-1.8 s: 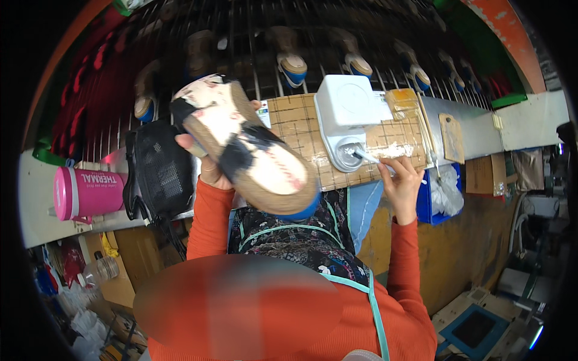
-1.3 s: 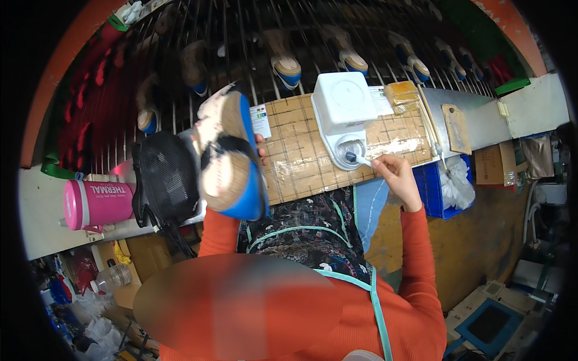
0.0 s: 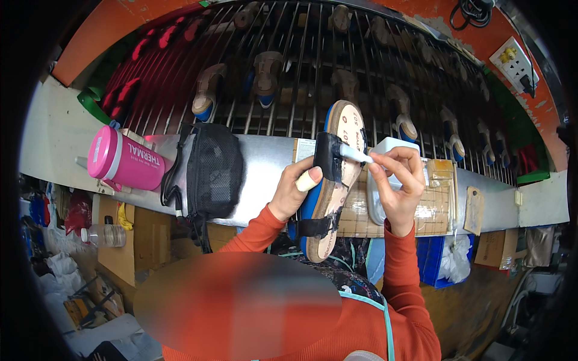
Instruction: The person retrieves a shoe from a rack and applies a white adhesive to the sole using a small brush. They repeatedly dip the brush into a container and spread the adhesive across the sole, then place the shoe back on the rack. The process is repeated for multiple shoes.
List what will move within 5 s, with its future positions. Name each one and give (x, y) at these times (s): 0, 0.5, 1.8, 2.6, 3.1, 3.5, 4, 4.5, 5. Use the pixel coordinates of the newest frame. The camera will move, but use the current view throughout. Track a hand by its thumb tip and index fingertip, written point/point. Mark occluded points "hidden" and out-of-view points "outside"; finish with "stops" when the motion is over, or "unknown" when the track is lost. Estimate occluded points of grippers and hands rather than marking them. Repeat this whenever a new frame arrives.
small white glue brush: (357, 155) (370, 154) (348, 195) (352, 223) (348, 193) (346, 209) (316, 218) (308, 230) (352, 186)
black-strap sandal on blue last: (331, 180) (337, 179) (328, 164) (315, 167) (317, 163) (319, 165) (309, 196) (322, 242) (326, 220)
left hand: (317, 168)/(330, 166) (315, 142)/(342, 153) (314, 128)/(334, 135) (299, 131)/(317, 135) (305, 134)/(318, 136) (305, 121)/(329, 133) (313, 163)/(337, 181) (325, 214)/(345, 250) (320, 184)/(350, 212)
right hand: (368, 166)/(373, 155) (379, 169)/(382, 159) (359, 205)/(362, 195) (361, 229)/(363, 220) (362, 209)/(365, 199) (358, 217)/(360, 206) (331, 213)/(326, 202) (320, 220)/(312, 210) (371, 189)/(369, 179)

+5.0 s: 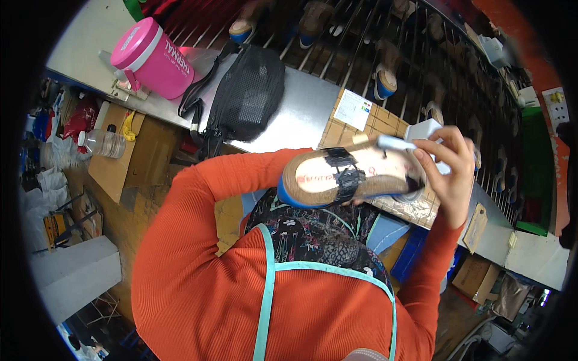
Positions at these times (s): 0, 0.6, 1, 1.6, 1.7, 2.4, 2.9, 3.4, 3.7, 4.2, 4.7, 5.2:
small white glue brush: (397, 144) (371, 57) (364, 94) (366, 109) (366, 109) (389, 150) (426, 204) (415, 199) (411, 204) (443, 183) (445, 152) (438, 154)
black-strap sandal on blue last: (350, 176) (320, 51) outside (202, 3) (199, 4) stops
silver-strap sandal on blue last: (246, 23) (246, 23) (246, 23) (246, 23) (246, 23) (250, 16) (334, 8) (406, 47) (384, 71) (410, 166) (406, 162) (408, 157)
left hand: (360, 136)/(380, 174) (297, 31)/(340, 44) (208, 2)/outside (181, 16)/(190, 12) (171, 17)/(179, 15) (267, 8)/(260, 6) (312, 4)/(341, 8) (369, 43)/(350, 8) (389, 87)/(340, 4) (403, 150)/(415, 138) (399, 150)/(412, 144) (398, 141)/(413, 138)
right hand: (414, 155)/(417, 144) (387, 78)/(392, 65) (366, 105)/(365, 102) (366, 116)/(365, 112) (366, 116)/(366, 112) (389, 158)/(389, 154) (424, 217)/(424, 212) (418, 210)/(420, 209) (418, 212)/(415, 214) (444, 198)/(452, 194) (443, 170)/(453, 165) (442, 172)/(452, 164)

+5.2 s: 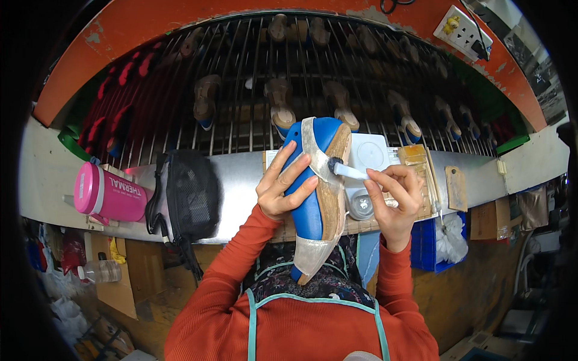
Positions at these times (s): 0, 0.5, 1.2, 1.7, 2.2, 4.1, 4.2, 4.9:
small white glue brush: (352, 172) (349, 182) (332, 178) (327, 179) (334, 199) (338, 190) (338, 189) (334, 170)
silver-strap sandal on blue last: (320, 197) (311, 188) (300, 182) (294, 175) (293, 171) (301, 153) (301, 152) (317, 161)
left hand: (313, 181)/(317, 177) (310, 171)/(311, 166) (295, 169)/(299, 169) (288, 162)/(293, 161) (293, 157)/(294, 150) (287, 144)/(283, 119) (287, 143)/(283, 119) (299, 164)/(295, 137)
right hand: (366, 184)/(370, 172) (367, 183)/(370, 170) (345, 194)/(349, 181) (343, 191)/(347, 178) (342, 207)/(345, 197) (344, 203)/(346, 193) (345, 201)/(347, 190) (340, 180)/(343, 168)

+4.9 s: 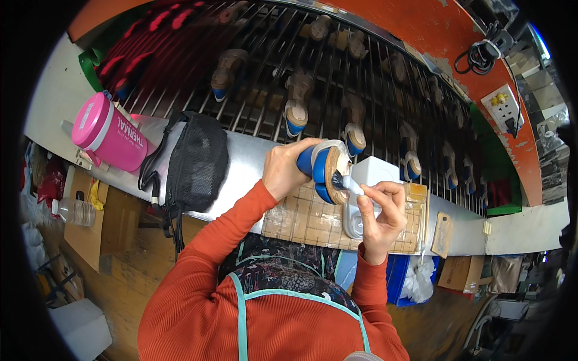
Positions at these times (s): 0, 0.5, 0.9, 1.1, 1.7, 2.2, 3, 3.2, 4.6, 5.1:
small white glue brush: (353, 186) (335, 177) (334, 188) (340, 194) (372, 231) (366, 237) (345, 187) (348, 173) (332, 185) (324, 200)
silver-strap sandal on blue last: (326, 170) (316, 184) (316, 201) (320, 207) (266, 194) (283, 185) (316, 205) (315, 204) (313, 184) (312, 164)
left hand: (314, 168)/(321, 142) (305, 227)/(318, 194) (299, 249)/(324, 222) (299, 252)/(324, 228) (223, 158)/(281, 151) (254, 153)/(299, 159) (311, 198)/(318, 186) (310, 195)/(316, 185) (303, 153)/(318, 163) (301, 128)/(318, 135)
right hand: (356, 196)/(362, 186) (340, 185)/(344, 174) (343, 192)/(345, 181) (348, 189)/(350, 178) (377, 240)/(380, 238) (371, 241)/(368, 242) (351, 204)/(358, 192) (356, 191)/(363, 180) (344, 199)/(350, 187) (337, 211)/(341, 201)

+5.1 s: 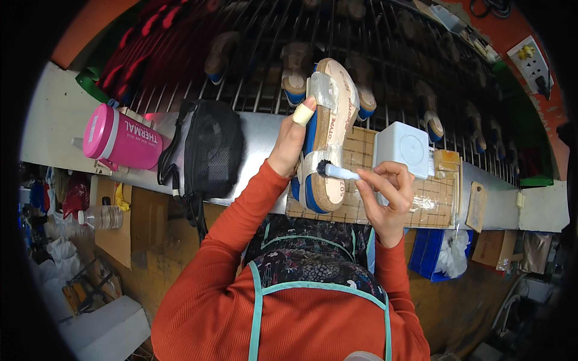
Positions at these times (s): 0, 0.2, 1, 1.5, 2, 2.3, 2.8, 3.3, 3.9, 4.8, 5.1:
small white glue brush: (341, 172) (357, 153) (348, 167) (327, 183) (280, 203) (286, 209) (286, 187) (313, 100) (347, 118) (429, 210) (425, 224)
silver-strap sandal on blue last: (326, 135) (330, 137) (322, 138) (317, 150) (301, 215) (307, 217) (277, 147) (170, 91) (171, 63) (164, 69) (164, 69)
silver-strap sandal on blue last: (221, 56) (221, 56) (221, 56) (221, 56) (221, 56) (221, 56) (221, 56) (221, 56) (221, 56) (225, 45) (278, 67)
left hand: (307, 98)/(330, 103) (312, 95)/(336, 101) (311, 99)/(326, 111) (314, 100)/(344, 119) (288, 179)/(324, 222) (309, 190)/(330, 242) (247, 110)/(294, 112) (161, 82)/(205, 65) (157, 71)/(168, 64) (185, 28)/(197, 33) (245, 54)/(292, 52)
right hand: (356, 184)/(360, 172) (367, 168)/(373, 157) (361, 181)/(364, 170) (346, 184)/(342, 171) (298, 193)/(288, 181) (301, 198)/(292, 189) (317, 182)/(311, 171) (318, 115)/(320, 102) (346, 135)/(350, 120) (423, 218)/(424, 214) (424, 234)/(426, 229)

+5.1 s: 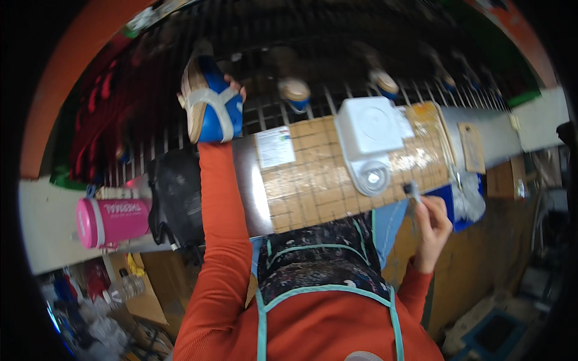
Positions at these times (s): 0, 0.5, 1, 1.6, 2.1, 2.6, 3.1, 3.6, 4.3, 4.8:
small white glue brush: (415, 195) (383, 182) (391, 190) (329, 177) (306, 122) (305, 149) (321, 170) (306, 141) (313, 170) (334, 134)
silver-strap sandal on blue last: (210, 97) (285, 182) (264, 170) (289, 178) (278, 182) (276, 178) (264, 165) (268, 164) (257, 158) (274, 147)
left hand: (177, 100)/(217, 77) (226, 168)/(267, 99) (246, 201)/(214, 126) (295, 166)/(270, 157) (285, 176)/(269, 172) (284, 170)/(268, 163) (272, 150)/(256, 147) (273, 150)/(265, 151) (264, 138)/(247, 137) (280, 129)/(257, 118)
right hand: (417, 205)/(418, 199) (394, 188)/(395, 185) (397, 194)/(392, 198) (345, 186)/(346, 172) (326, 140)/(326, 123) (332, 155)/(327, 141) (338, 172)/(335, 158) (339, 148)/(332, 137) (329, 177)/(328, 162) (350, 154)/(351, 142)

